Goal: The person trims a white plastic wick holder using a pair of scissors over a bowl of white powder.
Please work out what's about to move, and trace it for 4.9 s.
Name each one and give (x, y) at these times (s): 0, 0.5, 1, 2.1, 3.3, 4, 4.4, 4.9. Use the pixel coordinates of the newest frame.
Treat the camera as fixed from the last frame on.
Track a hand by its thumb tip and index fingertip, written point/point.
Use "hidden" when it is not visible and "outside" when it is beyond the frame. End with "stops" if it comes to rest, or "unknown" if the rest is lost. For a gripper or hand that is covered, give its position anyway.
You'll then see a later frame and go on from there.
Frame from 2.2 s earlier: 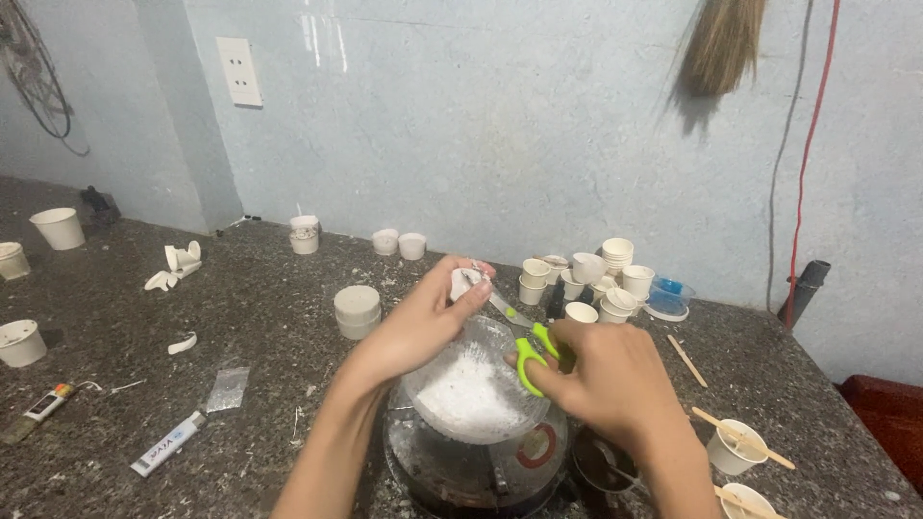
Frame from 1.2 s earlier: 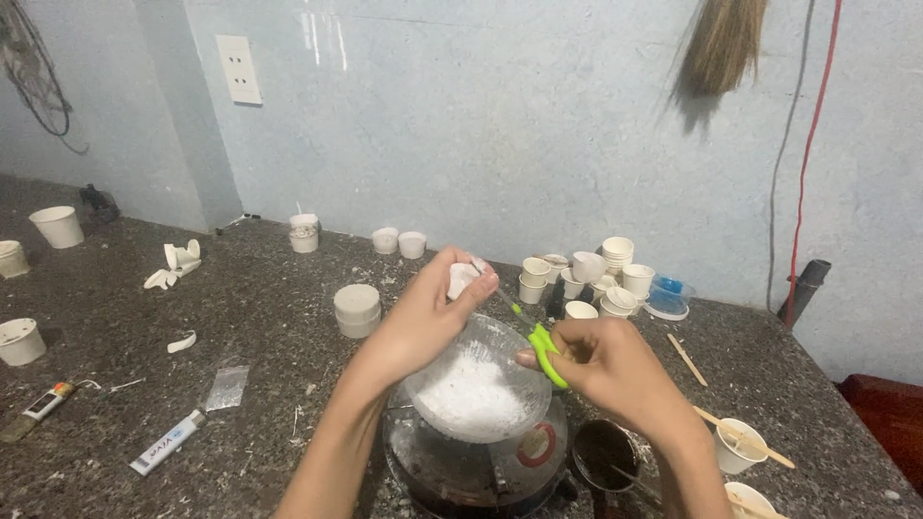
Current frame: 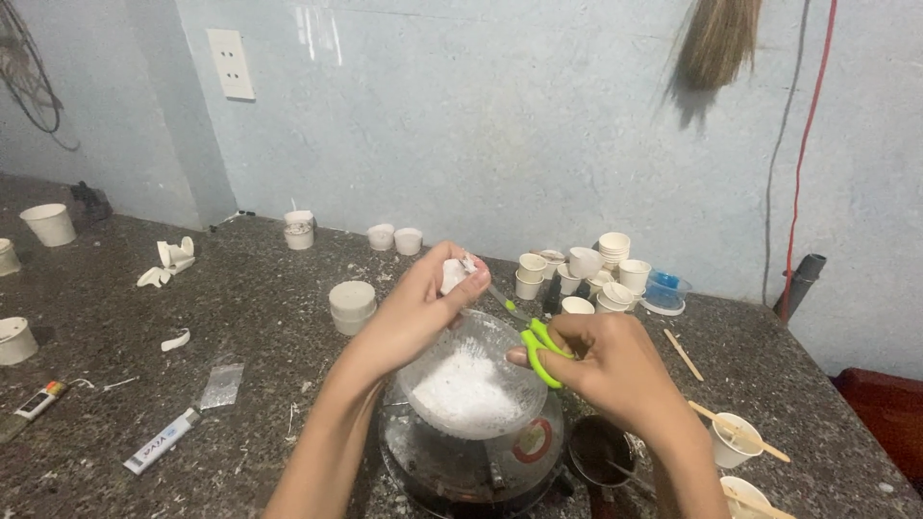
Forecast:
left hand: (490, 273)/(484, 282) (491, 275)/(487, 276) (503, 292)/(498, 273) (495, 278)/(487, 268) (489, 279)/(483, 281) (498, 278)/(496, 272) (497, 289)/(497, 275) (494, 277)/(487, 281)
right hand: (514, 359)/(583, 366) (525, 355)/(582, 373) (515, 360)/(597, 370) (536, 360)/(589, 370) (536, 362)/(587, 371) (520, 361)/(590, 370) (532, 368)/(589, 374) (536, 361)/(592, 371)

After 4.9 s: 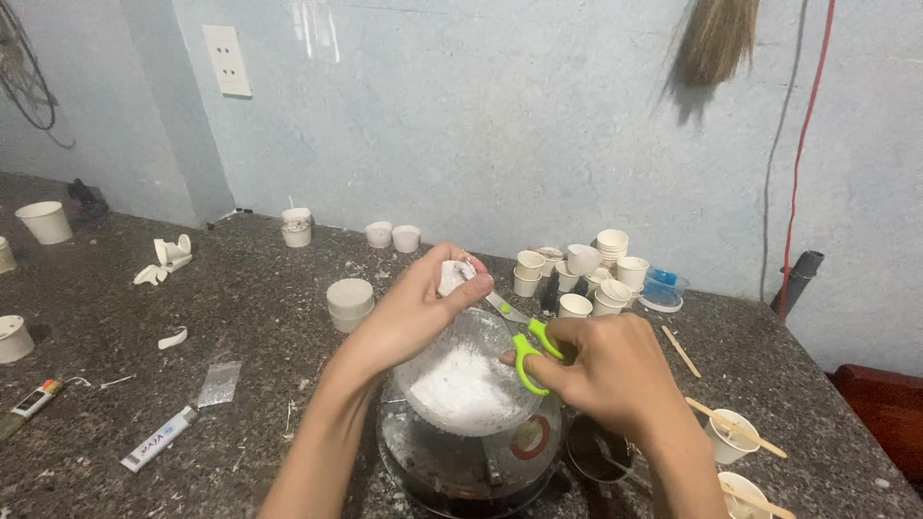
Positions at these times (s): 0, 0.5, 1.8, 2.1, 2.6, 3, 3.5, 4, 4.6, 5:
left hand: (492, 275)/(485, 279) (487, 279)/(481, 277) (500, 291)/(490, 260) (495, 286)/(484, 261) (494, 285)/(478, 263) (494, 284)/(478, 265) (492, 286)/(477, 272) (488, 289)/(471, 270) (489, 286)/(475, 262) (497, 291)/(491, 270)
right hand: (534, 359)/(591, 369) (525, 361)/(573, 372) (515, 357)/(575, 374) (518, 359)/(565, 371) (523, 357)/(574, 372) (525, 356)/(576, 373) (523, 360)/(574, 374) (518, 360)/(566, 375) (519, 360)/(574, 377) (512, 363)/(563, 376)

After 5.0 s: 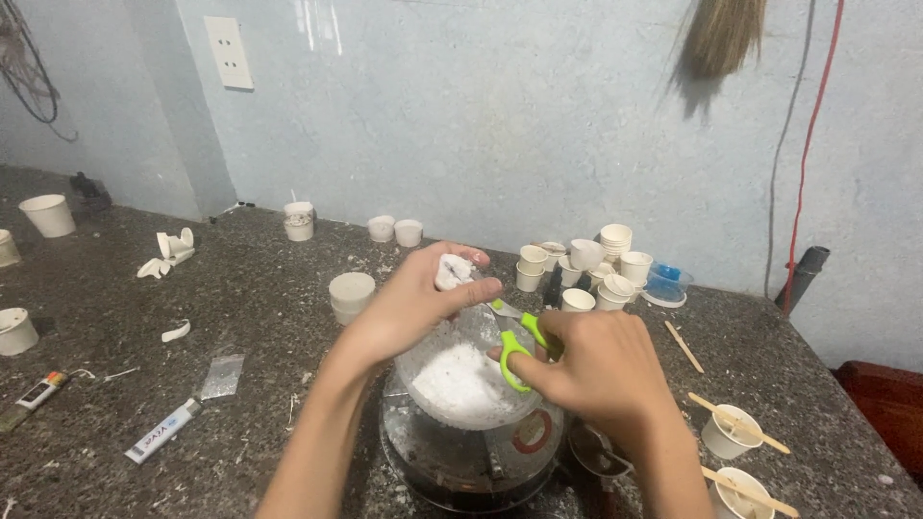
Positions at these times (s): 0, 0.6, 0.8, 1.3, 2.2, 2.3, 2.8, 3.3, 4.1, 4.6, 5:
green-handled scissors: (511, 319) (516, 315) (516, 320) (511, 319) (510, 321) (510, 321) (504, 323) (501, 324) (515, 361) (533, 344) (529, 332)
small white round piece: (454, 271) (456, 271) (460, 273) (453, 270) (453, 271) (453, 272) (446, 275) (442, 276) (438, 316) (441, 296) (449, 287)
left hand: (501, 285)/(495, 264) (505, 286)/(498, 267) (506, 289)/(497, 250) (496, 286)/(486, 264) (500, 287)/(491, 253) (501, 290)/(496, 257) (493, 292)/(481, 271) (488, 298)/(473, 284) (455, 275)/(475, 308) (438, 297)/(456, 269) (463, 291)/(473, 280)
right hand: (516, 357)/(567, 371) (517, 350)/(576, 370) (513, 359)/(574, 374) (519, 358)/(567, 371) (508, 358)/(566, 375) (503, 358)/(568, 376) (516, 360)/(565, 373) (511, 362)/(552, 371) (532, 398)/(577, 404) (519, 375)/(603, 383) (515, 369)/(597, 377)

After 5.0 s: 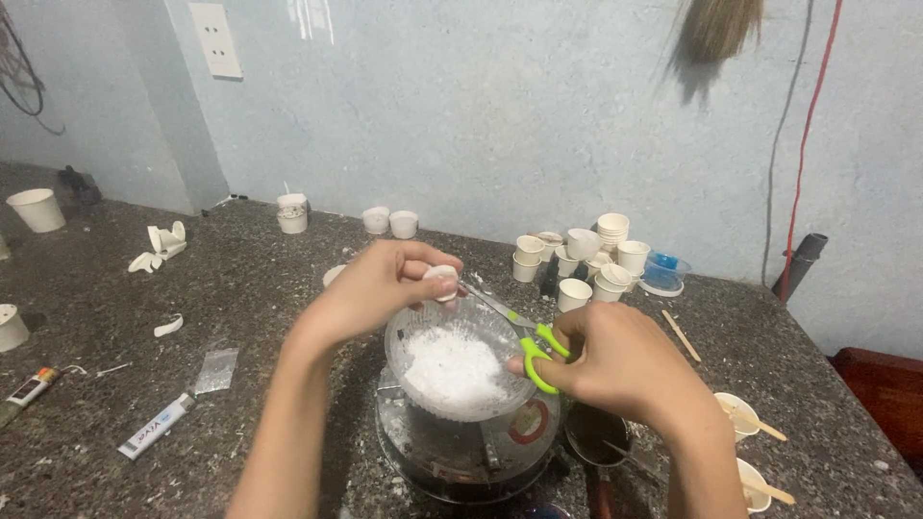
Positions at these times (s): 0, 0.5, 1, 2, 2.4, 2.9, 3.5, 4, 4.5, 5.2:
small white round piece: (441, 280) (444, 265) (468, 281) (458, 268) (454, 266) (451, 261) (459, 269) (454, 266) (461, 270) (459, 275)
left hand: (456, 284)/(467, 272) (455, 279)/(464, 262) (469, 277)/(478, 272) (464, 268)/(471, 263) (456, 266)/(464, 263) (459, 263)/(463, 257) (465, 273)/(472, 266) (460, 269)/(467, 264) (468, 273)/(475, 266) (464, 280)/(475, 274)
right hand: (510, 362)/(593, 370) (511, 358)/(593, 369) (512, 347)/(591, 352) (526, 346)/(595, 358) (526, 346)/(597, 362) (512, 352)/(599, 358) (521, 350)/(595, 361) (526, 348)/(601, 358) (516, 344)/(594, 365) (518, 360)/(594, 365)

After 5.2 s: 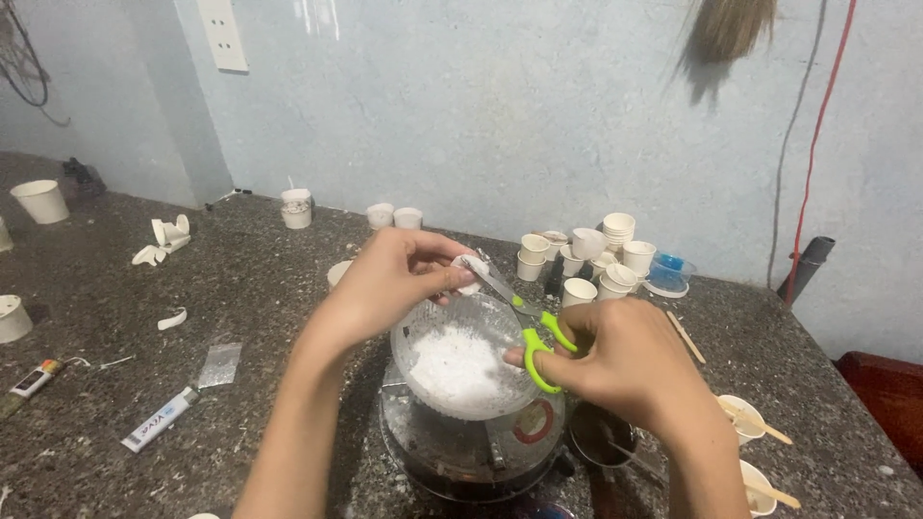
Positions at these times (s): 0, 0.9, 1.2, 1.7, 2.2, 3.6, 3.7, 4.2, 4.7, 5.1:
small white round piece: (467, 272) (458, 270) (458, 273) (466, 267) (472, 267) (453, 258) (451, 259) (447, 254) stops
left hand: (473, 277)/(484, 271) (469, 272)/(474, 267) (468, 274)/(474, 275) (474, 268)/(478, 271) (477, 273)/(486, 255) (460, 257)/(468, 240) (457, 255)/(467, 241) (455, 250)/(463, 237) (445, 250)/(449, 237) (450, 256)/(454, 239)

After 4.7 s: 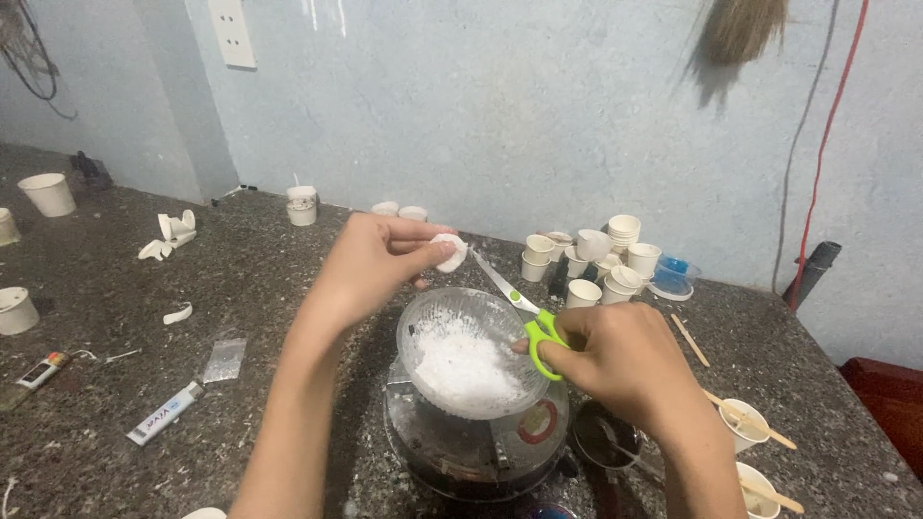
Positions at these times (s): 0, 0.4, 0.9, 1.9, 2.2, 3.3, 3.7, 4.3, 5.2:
small white round piece: (448, 251) (454, 254) (463, 261) (461, 260) (461, 261) (456, 252) (473, 268) (462, 266) (456, 270)
left hand: (455, 249)/(459, 236) (460, 255)/(463, 238) (469, 261)/(478, 243) (468, 257)/(471, 209) (468, 259)/(473, 222) (469, 250)/(475, 284) (486, 267)/(491, 296) (474, 266)/(476, 300) (466, 271)/(465, 303)
right hand: (543, 347)/(597, 361) (522, 348)/(608, 357) (514, 348)/(588, 365) (544, 332)/(608, 355) (510, 347)/(601, 360) (518, 340)/(586, 357) (512, 344)/(588, 363) (526, 348)/(591, 363) (521, 357)/(594, 366)

